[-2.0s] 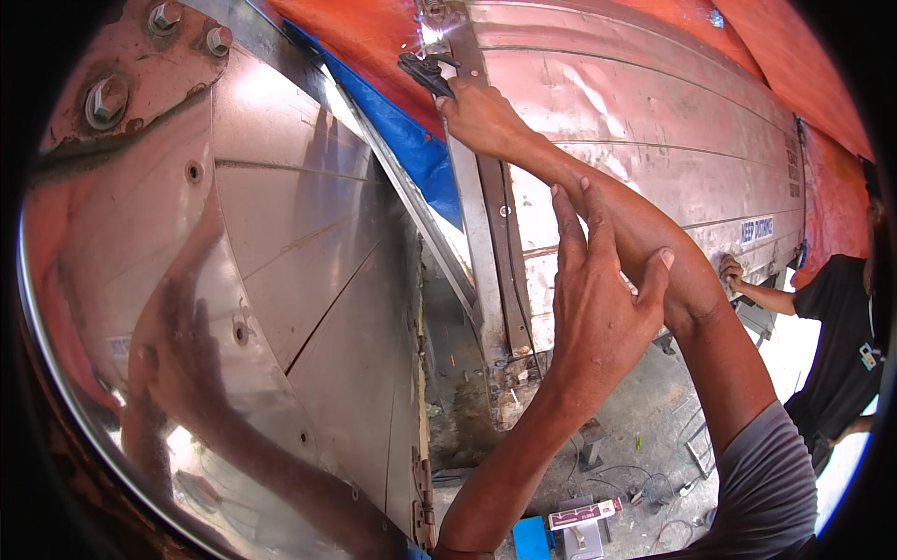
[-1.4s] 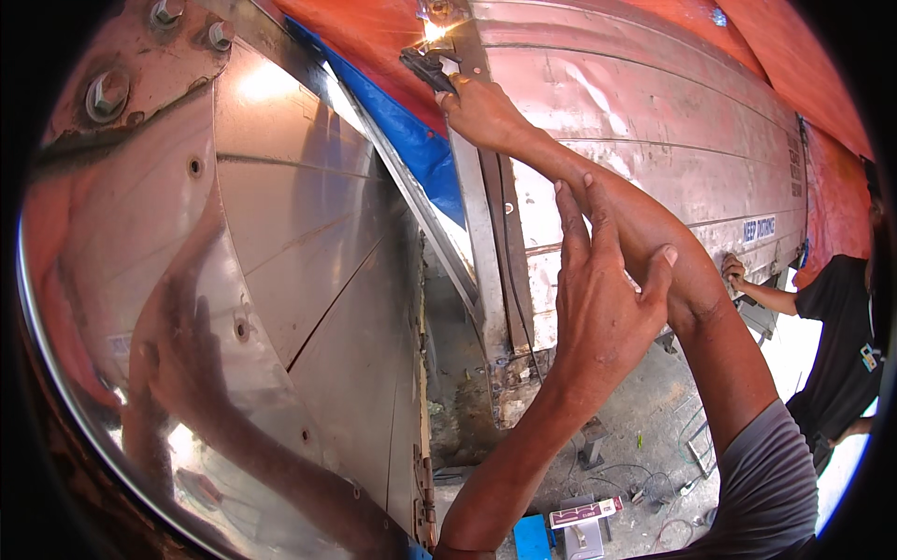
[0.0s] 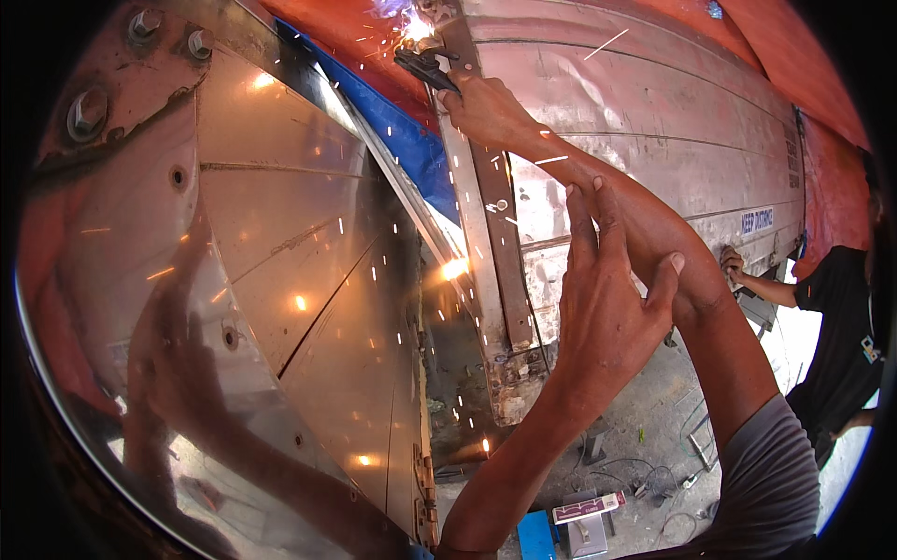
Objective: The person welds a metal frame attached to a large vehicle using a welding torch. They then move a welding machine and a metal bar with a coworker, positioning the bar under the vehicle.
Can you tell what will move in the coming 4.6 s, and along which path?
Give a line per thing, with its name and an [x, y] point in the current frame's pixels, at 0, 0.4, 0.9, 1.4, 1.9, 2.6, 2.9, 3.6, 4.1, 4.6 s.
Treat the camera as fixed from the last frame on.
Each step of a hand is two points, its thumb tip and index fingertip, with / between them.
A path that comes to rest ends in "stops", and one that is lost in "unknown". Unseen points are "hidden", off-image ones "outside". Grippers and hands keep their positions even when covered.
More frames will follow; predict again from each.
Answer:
black welding electrode holder: [426, 70] [416, 73] [421, 74] [414, 71] [416, 68] [417, 68] [416, 67] [412, 65] [449, 164] [419, 86]
left hand: [670, 262]/[586, 181] [658, 261]/[573, 187] [659, 263]/[572, 187] [658, 263]/[572, 190] [659, 263]/[573, 190] [656, 264]/[571, 190] [655, 266]/[567, 192] [658, 265]/[572, 188] [683, 286]/[605, 204] [677, 278]/[601, 195]
right hand: [453, 115]/[461, 96] [429, 103]/[441, 91] [427, 98]/[435, 87] [430, 94]/[443, 82] [429, 92]/[442, 76] [421, 88]/[433, 74] [429, 87]/[441, 76] [427, 84]/[438, 76] [480, 190]/[475, 171] [443, 110]/[446, 105]

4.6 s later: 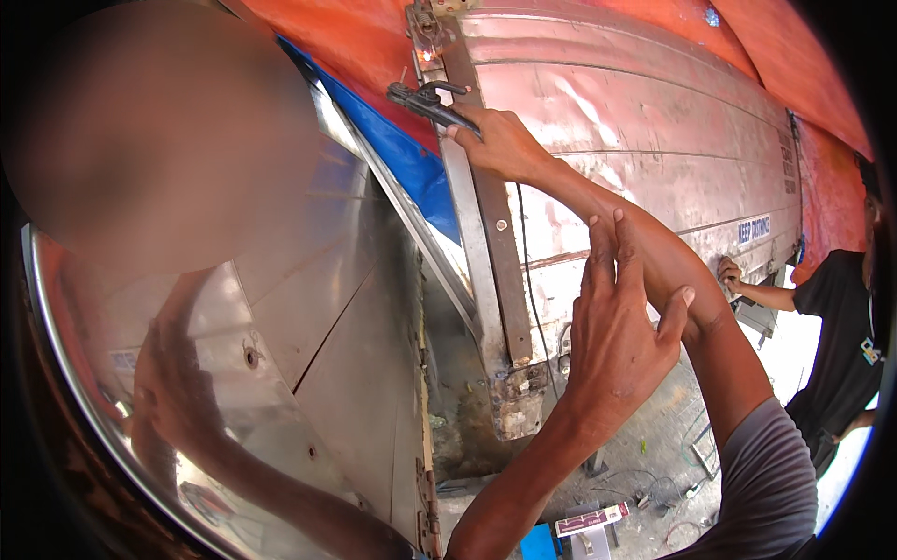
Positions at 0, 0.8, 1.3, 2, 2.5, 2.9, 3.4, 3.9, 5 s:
black welding electrode holder: [432, 106] [430, 84] [440, 82] [443, 82] [437, 84] [438, 88] [426, 92] [430, 85] [431, 84]
left hand: [681, 294]/[609, 215] [661, 294]/[589, 223] unknown
right hand: [456, 131]/[458, 125] [447, 107]/[452, 97] [452, 104]/[458, 95] [446, 104]/[453, 80] [443, 103]/[456, 86] [436, 108]/[451, 93] [444, 112]/[447, 97] [448, 108]/[452, 102] [448, 107]/[453, 94]

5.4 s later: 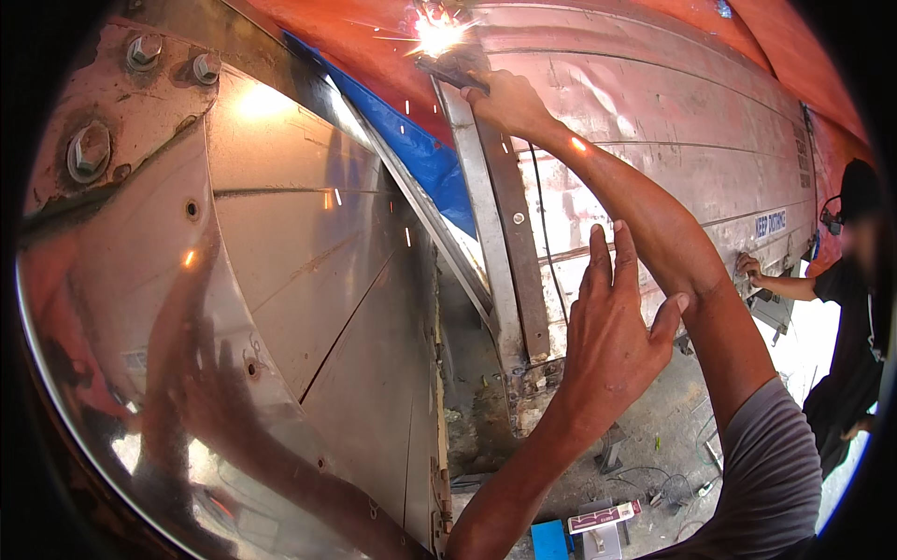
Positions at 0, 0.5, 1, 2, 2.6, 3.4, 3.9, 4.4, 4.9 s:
black welding electrode holder: [451, 71] [450, 70] [450, 72] [454, 77] [531, 263] [633, 547] [694, 513] [714, 511] [688, 510]
left hand: [674, 303]/[607, 230] [675, 309]/[607, 237] [675, 308]/[608, 237] [679, 309]/[609, 238] [729, 351]/[713, 307] outside/[742, 549] outside outside outside
right hand: [463, 94]/[471, 77] [465, 92]/[467, 70] [457, 89]/[467, 71] [448, 88]/[460, 78] [547, 297]/[542, 265] outside/[644, 551] [698, 531]/[701, 521] [714, 526]/[717, 525] [691, 528]/[693, 523]

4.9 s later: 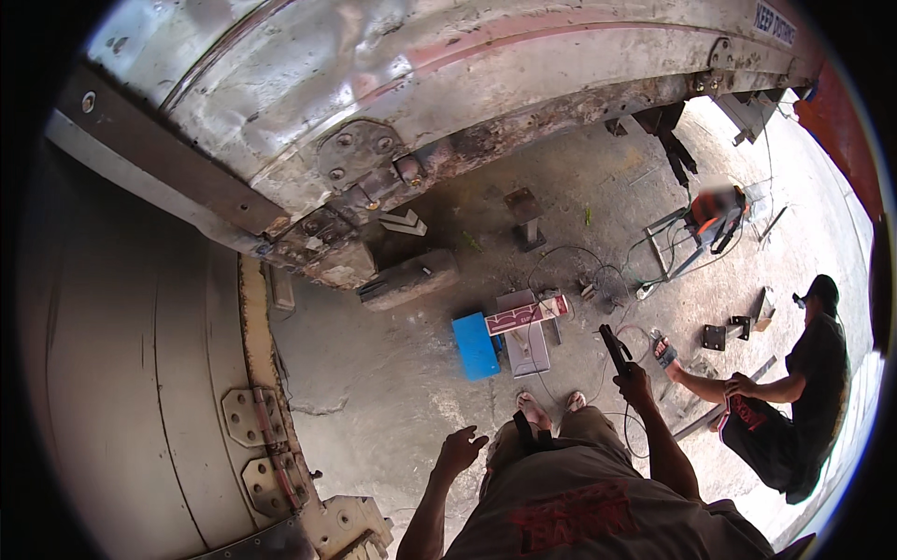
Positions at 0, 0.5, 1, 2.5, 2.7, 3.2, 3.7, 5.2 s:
black welding electrode holder: [615, 350] [593, 328] [613, 328] hidden hidden hidden hidden hidden
left hand: [488, 437]/[475, 425] outside/[307, 502] [545, 455]/[530, 442] [523, 341]/[512, 315] [647, 404]/[661, 270] unknown
right hand: [616, 378]/[621, 368] [611, 349]/[613, 337] [617, 332]/[620, 332] [639, 395]/[638, 393] [728, 368]/[730, 343] unknown

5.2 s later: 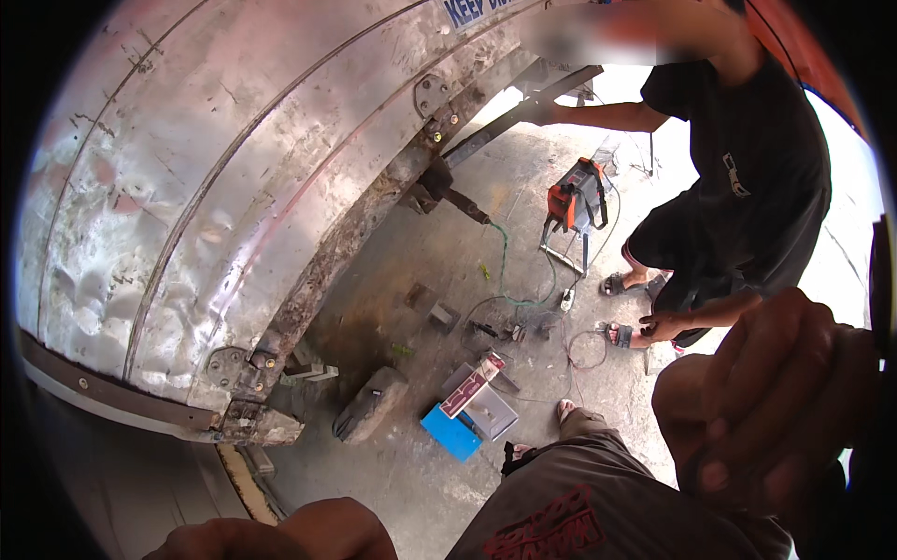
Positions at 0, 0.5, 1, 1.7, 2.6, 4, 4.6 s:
right hand: [749, 445]/[753, 428] [592, 366]/[595, 359] [641, 438]/[641, 444] [635, 459]/[635, 462] [696, 359]/[693, 364] [647, 327]/[646, 333] [553, 494]/[546, 494]

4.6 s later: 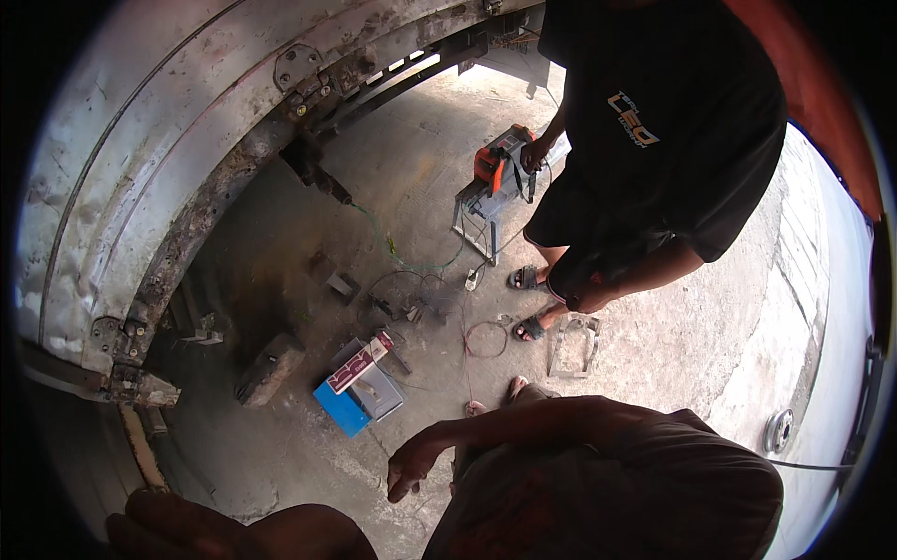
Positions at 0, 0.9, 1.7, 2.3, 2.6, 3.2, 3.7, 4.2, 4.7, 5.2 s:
right hand: [388, 501]/[395, 496] [591, 442]/[585, 448] [614, 434]/[608, 439] [608, 417]/[603, 422] [618, 407]/[614, 413] [607, 336]/[605, 342] [529, 176]/[508, 150] [533, 163]/[495, 146] stops

